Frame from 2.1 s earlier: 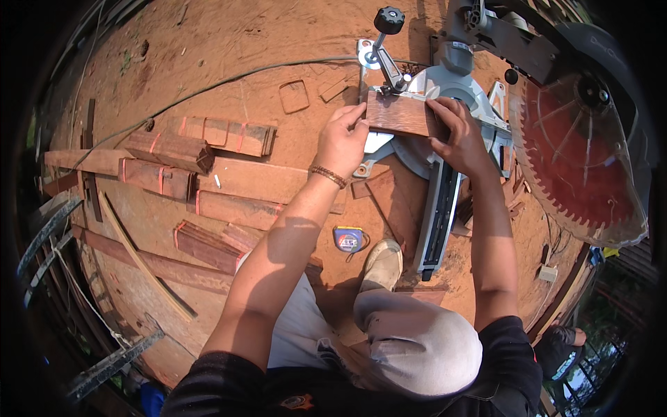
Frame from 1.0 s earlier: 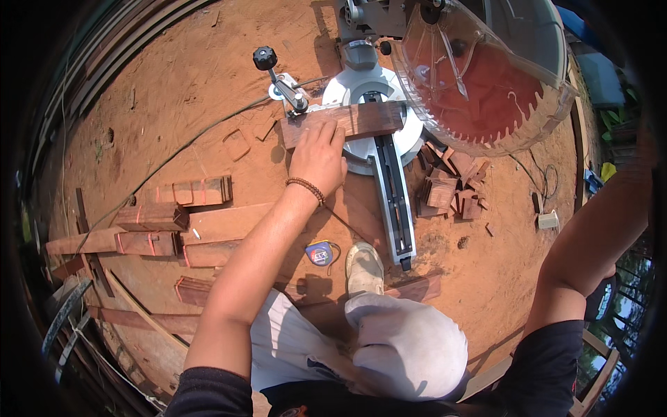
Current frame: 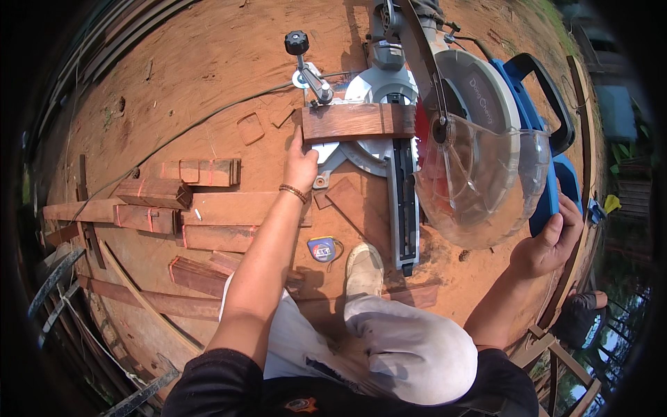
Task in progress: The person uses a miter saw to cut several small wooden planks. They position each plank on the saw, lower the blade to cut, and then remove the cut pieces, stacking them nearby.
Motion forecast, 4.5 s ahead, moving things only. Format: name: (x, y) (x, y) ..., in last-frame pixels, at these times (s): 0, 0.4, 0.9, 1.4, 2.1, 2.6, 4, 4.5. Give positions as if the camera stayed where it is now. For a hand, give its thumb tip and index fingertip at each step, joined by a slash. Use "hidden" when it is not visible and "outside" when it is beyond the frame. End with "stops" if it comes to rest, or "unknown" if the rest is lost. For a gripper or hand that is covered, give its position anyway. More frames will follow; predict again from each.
left hand: (312, 150)/(303, 124) (314, 152)/(309, 122) (317, 153)/(310, 124) (323, 152)/(310, 125) (326, 153)/(310, 127) (328, 153)/(312, 125) (340, 156)/(310, 124) (335, 156)/(308, 128)

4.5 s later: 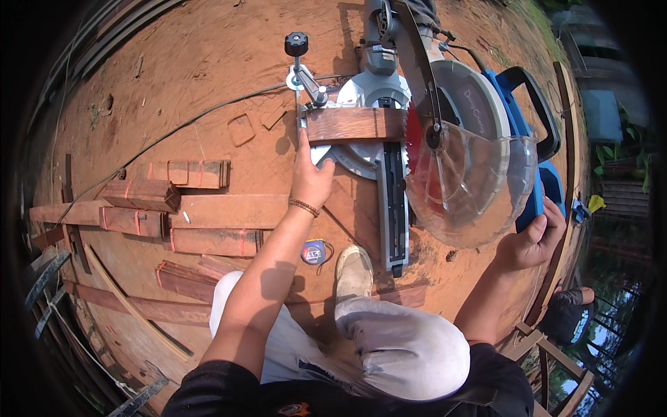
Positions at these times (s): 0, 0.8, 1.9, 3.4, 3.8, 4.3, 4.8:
miter saw head with blue handle: (468, 148) (498, 121) (498, 121) (481, 141) (472, 146) (469, 147) (467, 147)
left hand: (327, 159)/(300, 130) (312, 160)/(298, 135) (315, 162)/(299, 133) (381, 170)/(387, 148) (382, 171)/(384, 144) (378, 170)/(382, 148) (307, 156)/(299, 139)
right hand: (543, 216)/(540, 204) (434, 158)/(435, 150) (419, 155)/(419, 146) (570, 207)/(568, 181) (539, 220)/(539, 199) (528, 224)/(531, 205) (525, 225)/(528, 206)

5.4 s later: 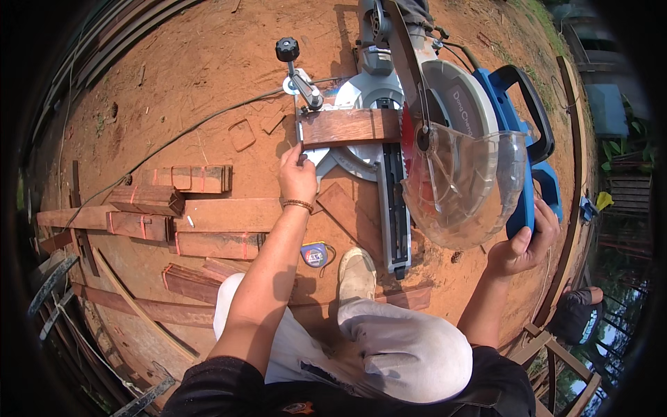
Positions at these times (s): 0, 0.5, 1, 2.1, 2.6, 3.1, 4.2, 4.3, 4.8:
miter saw head with blue handle: (459, 145) (458, 144) (458, 142) (458, 142) (459, 143) (462, 141) (482, 145) (504, 117) (504, 117)
left hand: (306, 159)/(301, 143) (304, 153)/(299, 142) (304, 152)/(300, 143) (306, 152)/(300, 143) (307, 152)/(302, 144) (308, 153)/(304, 144) (304, 85)/(298, 98) (304, 85)/(297, 96) (354, 138)/(359, 107)
right hand: (527, 226)/(530, 206) (526, 226)/(531, 206) (527, 222)/(531, 203) (527, 222)/(531, 202) (527, 222)/(532, 201) (529, 223)/(533, 200) (549, 260)/(578, 234) (539, 278)/(570, 249) (387, 251)/(392, 241)

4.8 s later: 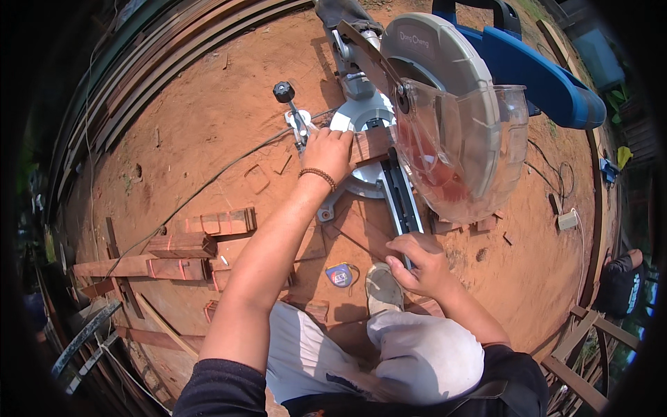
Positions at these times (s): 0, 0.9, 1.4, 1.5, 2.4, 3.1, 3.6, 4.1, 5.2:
thin reddish-brown wooden plank: (360, 147) (313, 240) stops
hold-down clamp with black knob: (297, 118) (313, 110) (332, 137) (333, 142) (344, 140) (353, 136) (349, 139) (339, 142) (323, 145)
left hand: (351, 163)/(349, 134) (314, 134)/(305, 134) (310, 145)/(317, 134) (309, 147)/(319, 137) (336, 141)/(335, 139) (336, 142)/(335, 137) (333, 143)/(332, 140) (327, 144)/(325, 144) (314, 150)/(315, 130)
right hand: (392, 259)/(394, 249) (367, 248)/(369, 245) (369, 239)/(371, 236) (367, 234)/(368, 227) (342, 134)/(353, 118) (349, 132)/(357, 115) (340, 137)/(352, 119) (337, 147)/(344, 121) (337, 145)/(330, 122)

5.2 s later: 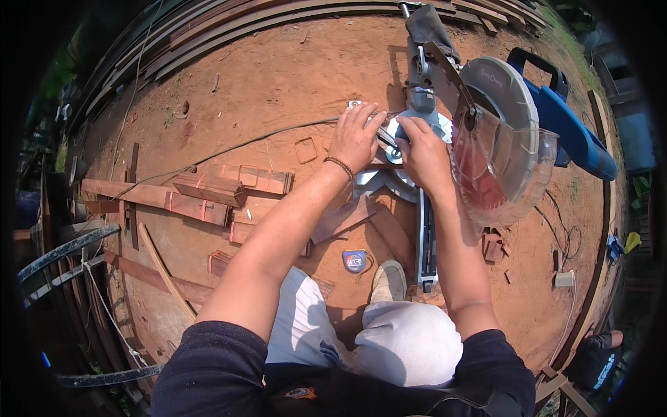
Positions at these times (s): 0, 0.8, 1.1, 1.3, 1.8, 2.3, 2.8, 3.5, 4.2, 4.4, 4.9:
miter saw head with blue handle: (500, 136) (500, 136) (500, 136) (500, 136) (500, 136) (500, 136) (500, 136) (500, 136) (500, 136) (500, 136) (493, 150)
left hand: (375, 139)/(382, 123) (359, 234)/(361, 227) (360, 222)/(362, 216) (361, 217)/(363, 211) (359, 214)/(360, 209) (356, 210)/(358, 206) (353, 207)/(355, 203) (347, 204)/(349, 201) (343, 211)/(346, 208) (344, 213)/(345, 209) (297, 238)/(297, 230)
right hand: (400, 140)/(401, 120) (401, 136)/(411, 133) (416, 137)/(423, 137) (412, 136)/(420, 133) (412, 143)/(421, 137) (417, 143)/(424, 139) (427, 150)/(435, 148) (420, 147)/(422, 142) (392, 156)/(394, 130) (507, 91)/(534, 55) (553, 139)/(564, 154)

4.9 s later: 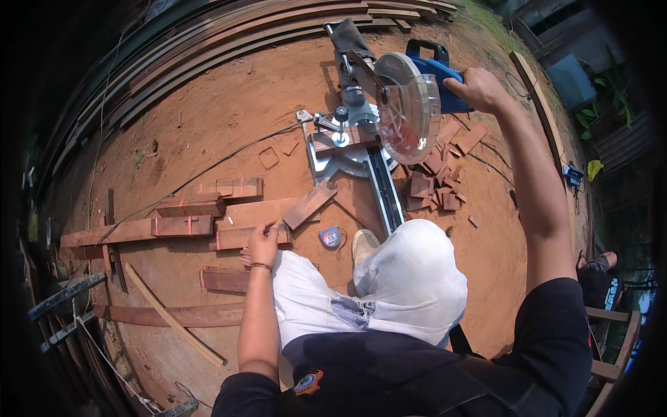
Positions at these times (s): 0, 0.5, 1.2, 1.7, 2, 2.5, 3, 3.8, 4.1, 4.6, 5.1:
miter saw head with blue handle: (409, 106) (418, 129) (414, 153) (410, 156) (408, 157) (406, 155) (406, 152) (404, 139) (402, 133) stops
left hand: (277, 226)/(275, 222) (266, 260)/(253, 252) (270, 264)/(255, 250) stops
right hand: (446, 81)/(463, 90) (462, 109)/(478, 120) (451, 166)/(462, 173) (445, 180)/(451, 174) (441, 181)/(447, 172) (439, 178)/(445, 170) (439, 176)/(446, 163) (438, 157)/(448, 160) (438, 149)/(448, 153) (435, 143)/(445, 149) (434, 145)/(444, 147)

